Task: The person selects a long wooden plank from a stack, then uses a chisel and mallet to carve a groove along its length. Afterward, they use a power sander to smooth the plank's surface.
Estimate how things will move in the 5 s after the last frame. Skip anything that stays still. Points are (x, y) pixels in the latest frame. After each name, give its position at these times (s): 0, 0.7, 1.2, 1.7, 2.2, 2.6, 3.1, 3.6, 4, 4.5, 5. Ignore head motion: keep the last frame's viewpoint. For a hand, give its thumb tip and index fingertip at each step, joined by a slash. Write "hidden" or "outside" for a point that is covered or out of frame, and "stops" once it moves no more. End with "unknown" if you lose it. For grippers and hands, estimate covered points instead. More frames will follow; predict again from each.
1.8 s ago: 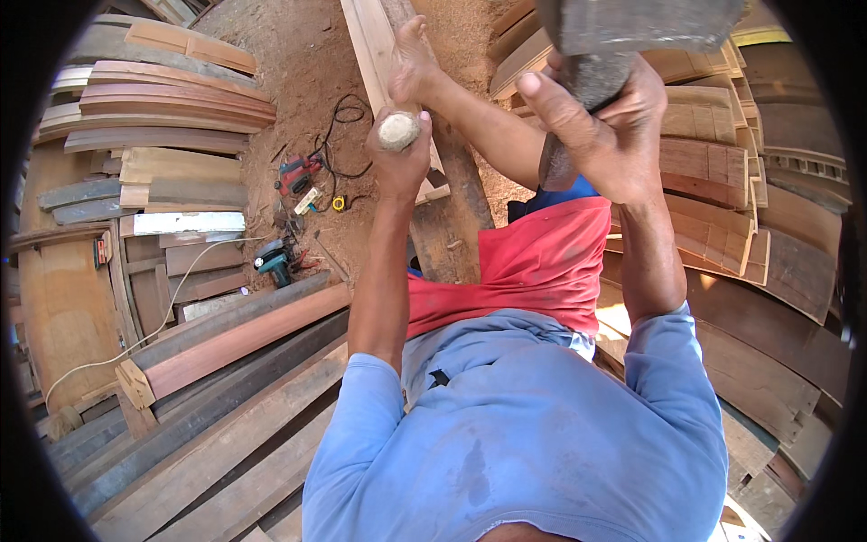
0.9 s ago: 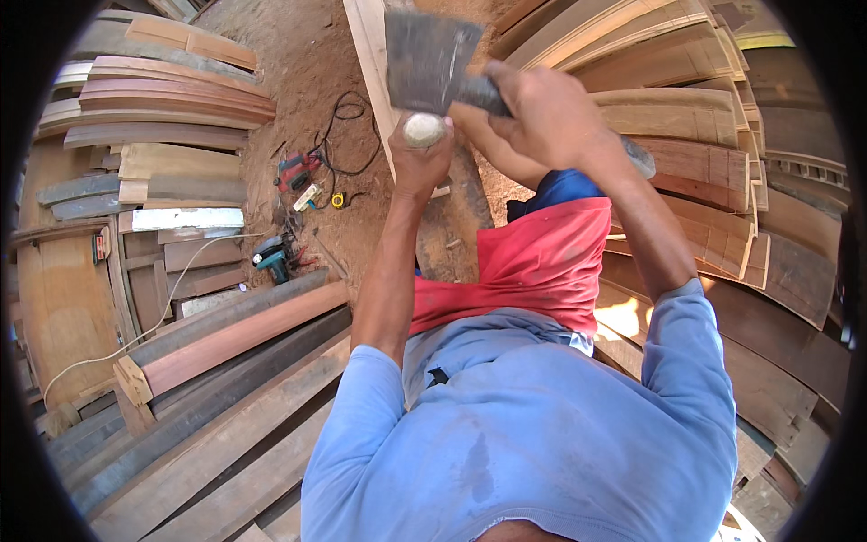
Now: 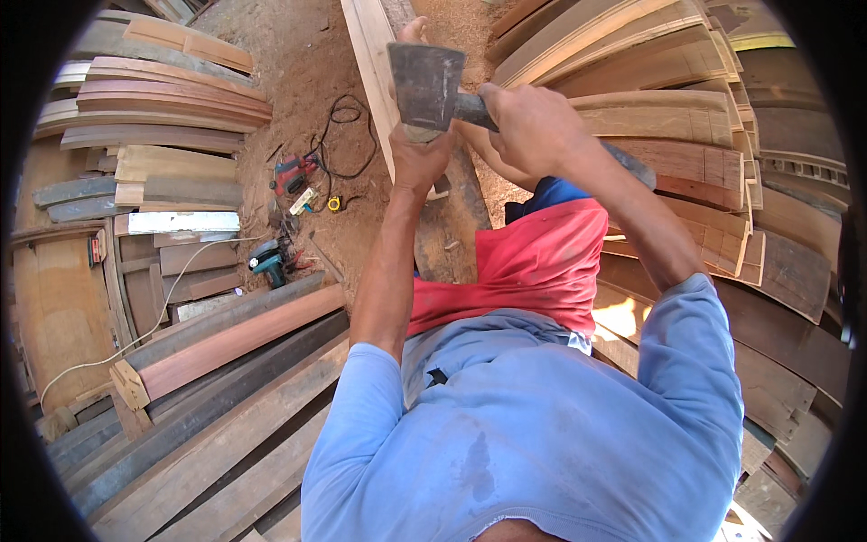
hatchet with dark handle: (463, 106) (489, 135) (554, 89) (575, 83) (592, 74) (626, 65) (537, 38) (589, 25) (444, 134) (572, 62) (594, 63)
chisel with worn pale butt: (421, 134) (411, 152) (380, 130) (404, 123) (407, 125) (409, 123) (399, 127) (403, 127) (418, 169) (393, 138) (395, 140)
left hand: (451, 119)/(439, 120) (437, 147)/(425, 146) (405, 117)/(396, 125) (427, 118)/(416, 118) (428, 117)/(416, 121) (431, 115)/(418, 123) (428, 117)/(415, 127) (431, 122)/(421, 127) (438, 147)/(427, 146) (420, 126)/(407, 131) (422, 131)/(409, 137)
right hand: (489, 113)/(493, 84) (506, 170)/(510, 143) (516, 125)/(519, 79) (520, 113)/(542, 97) (525, 103)/(548, 89) (550, 77)/(564, 69) (482, 50)/(488, 37) outside (472, 142)/(471, 118) (510, 85)/(529, 80) (528, 84)/(546, 80)

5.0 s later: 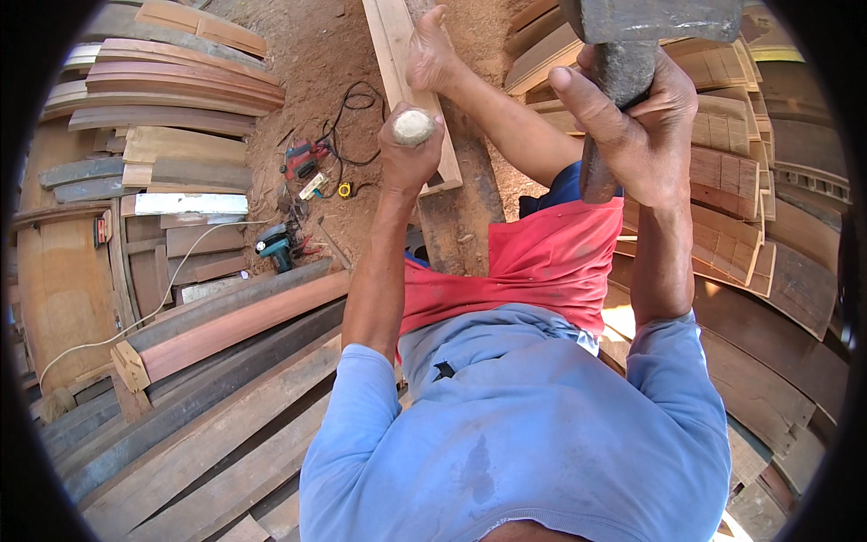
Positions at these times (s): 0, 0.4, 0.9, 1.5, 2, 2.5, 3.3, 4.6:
hatchet with dark handle: (626, 61) (632, 68) (631, 71) (640, 76) (492, 91) (479, 117) (560, 75) (528, 90)
chisel with worn pale butt: (413, 127) (419, 131) (414, 130) (420, 135) (429, 137) (441, 154) (418, 135) (416, 148)
left hand: (441, 120)/(428, 125) (447, 120)/(432, 127) (442, 119)/(428, 126) (449, 124)/(432, 129) (458, 131)/(443, 129) (456, 141)/(444, 139) (447, 125)/(431, 129) (444, 134)/(429, 135)
right hand: (560, 76)/(578, 73) (561, 82)/(580, 75) (559, 87)/(580, 77) (563, 88)/(583, 78) (507, 116)/(518, 96) (509, 146)/(507, 116) (526, 106)/(527, 61) (504, 127)/(508, 88)

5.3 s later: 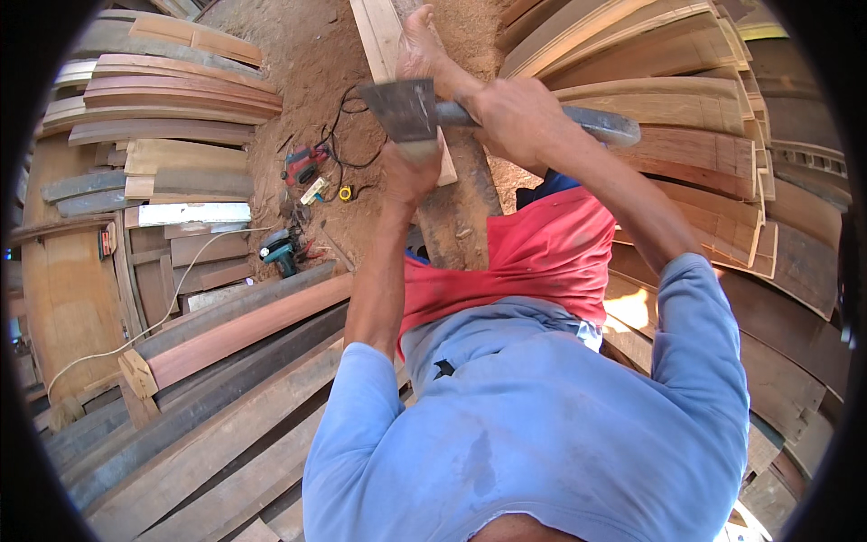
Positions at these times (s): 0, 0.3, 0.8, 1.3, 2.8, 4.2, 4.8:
hatchet with dark handle: (444, 114) (466, 61) (516, 62) (480, 49) (521, 130) (623, 146) (549, 151)
chisel with worn pale butt: (416, 149) (406, 145) (407, 135) (415, 136) (438, 169) (611, 229) (555, 204)
left hand: (442, 132)/(429, 134) (434, 130)/(420, 134) (436, 124)/(420, 131) (442, 126)/(426, 127) (472, 150)/(456, 146) (420, 309)/(404, 289) (405, 309)/(386, 292)
right hand: (475, 123)/(470, 96) (478, 100)/(475, 64) (497, 97)/(499, 59) (481, 95)/(478, 55) (494, 165)/(495, 159) (616, 177)/(617, 164) (536, 168)/(545, 160)

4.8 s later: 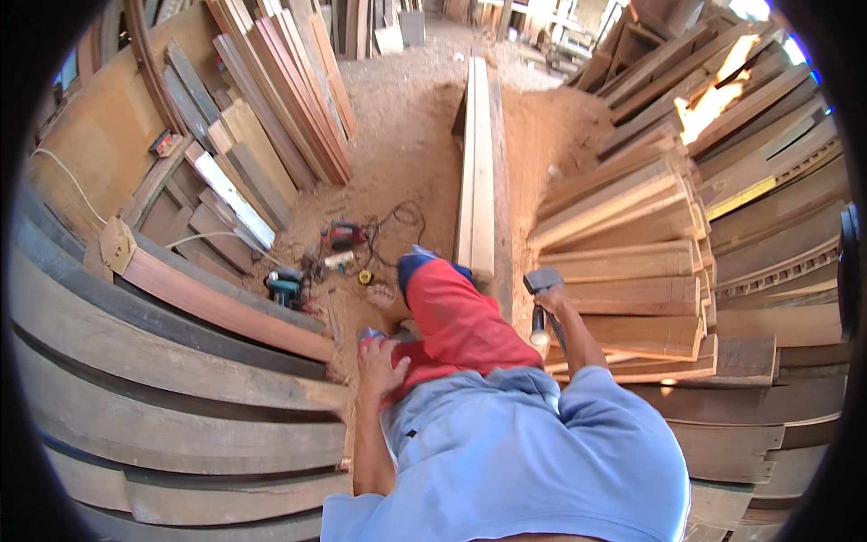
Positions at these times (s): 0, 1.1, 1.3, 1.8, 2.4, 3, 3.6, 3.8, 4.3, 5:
hatchet with dark handle: (546, 287) (532, 272) stops
chisel with worn pale butt: (539, 329) (514, 319) stops
long pale wooden plank: (477, 160) (482, 196) (490, 206) (501, 212) (491, 217) (488, 221) (487, 218) (485, 216) (491, 209) (479, 173)
left hand: (402, 364)/(391, 344) (461, 260)/(456, 274) (482, 268)/(478, 278) (496, 304)/(497, 301) (492, 303)/(495, 300) (510, 306)/(514, 302) (447, 289)/(445, 276) (463, 294)/(463, 282) (453, 294)/(454, 282) (446, 297)/(447, 285)
right hand: (532, 301)/(538, 299) (497, 260)/(500, 269) (502, 259)/(498, 265) (510, 261)/(525, 259) (508, 248)/(517, 250) (510, 247)/(512, 252) (509, 247)/(511, 254) (509, 246)/(511, 253) (514, 243)/(519, 248) (499, 258)/(503, 243)

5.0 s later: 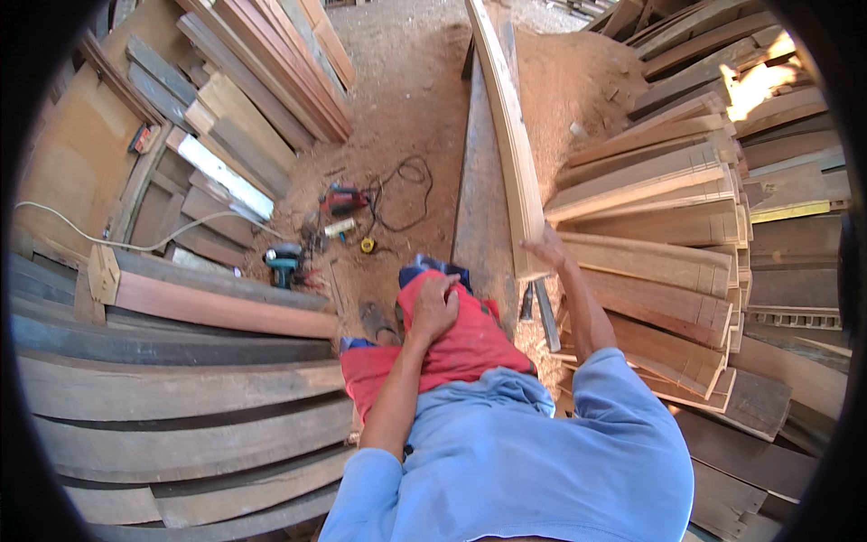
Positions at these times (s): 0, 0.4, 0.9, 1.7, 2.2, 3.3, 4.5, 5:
long pale wooden plank: (509, 129) (522, 117) (521, 127) (516, 124) (525, 114) stops
left hand: (457, 292)/(459, 277) (457, 292)/(459, 277) (453, 296)/(456, 281) (461, 296)/(464, 281) (401, 335)/(393, 318) (359, 327)/(360, 325) (382, 251)/(391, 272) (386, 263)/(389, 278)
right hand: (524, 243)/(531, 223) (541, 242)/(540, 231) (546, 258)/(538, 260) (518, 299)/(550, 266) (520, 263)/(541, 233) (459, 225)/(476, 218) (378, 198)/(385, 201) (359, 202)/(359, 194)

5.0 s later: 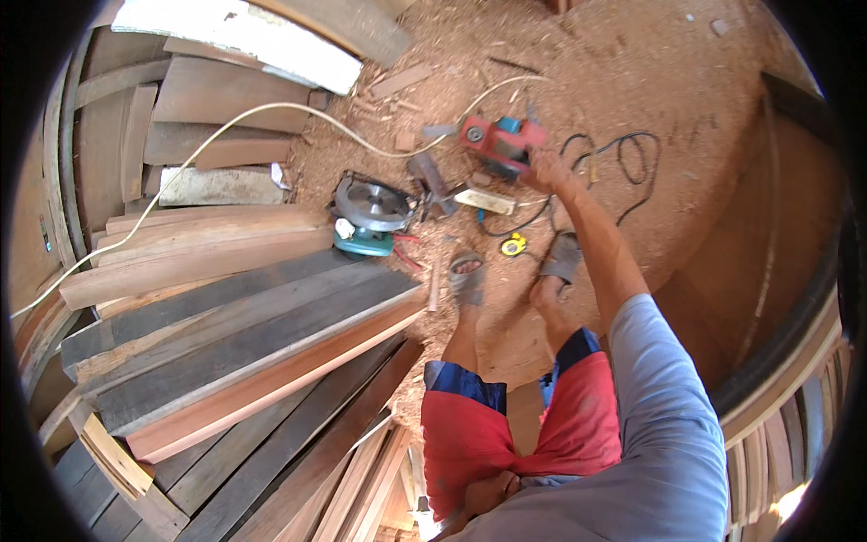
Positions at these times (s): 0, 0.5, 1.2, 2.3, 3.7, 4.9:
long pale wooden plank: (799, 359) (799, 359) (799, 359) (755, 427) (722, 477) (722, 477)
red electric planer: (501, 145) (563, 233) (610, 519) outside outside (615, 525)
left hand: (520, 481)/(512, 479) (486, 476)/(481, 470) (487, 434)/(489, 418) (611, 484)/(622, 472) (618, 511)/(624, 497) (513, 469)/(531, 446)
right hand: (522, 173)/(528, 151) (565, 246)/(574, 240) (589, 524)/(602, 501) outside/(556, 538) outside/(566, 537) (602, 532)/(602, 512)

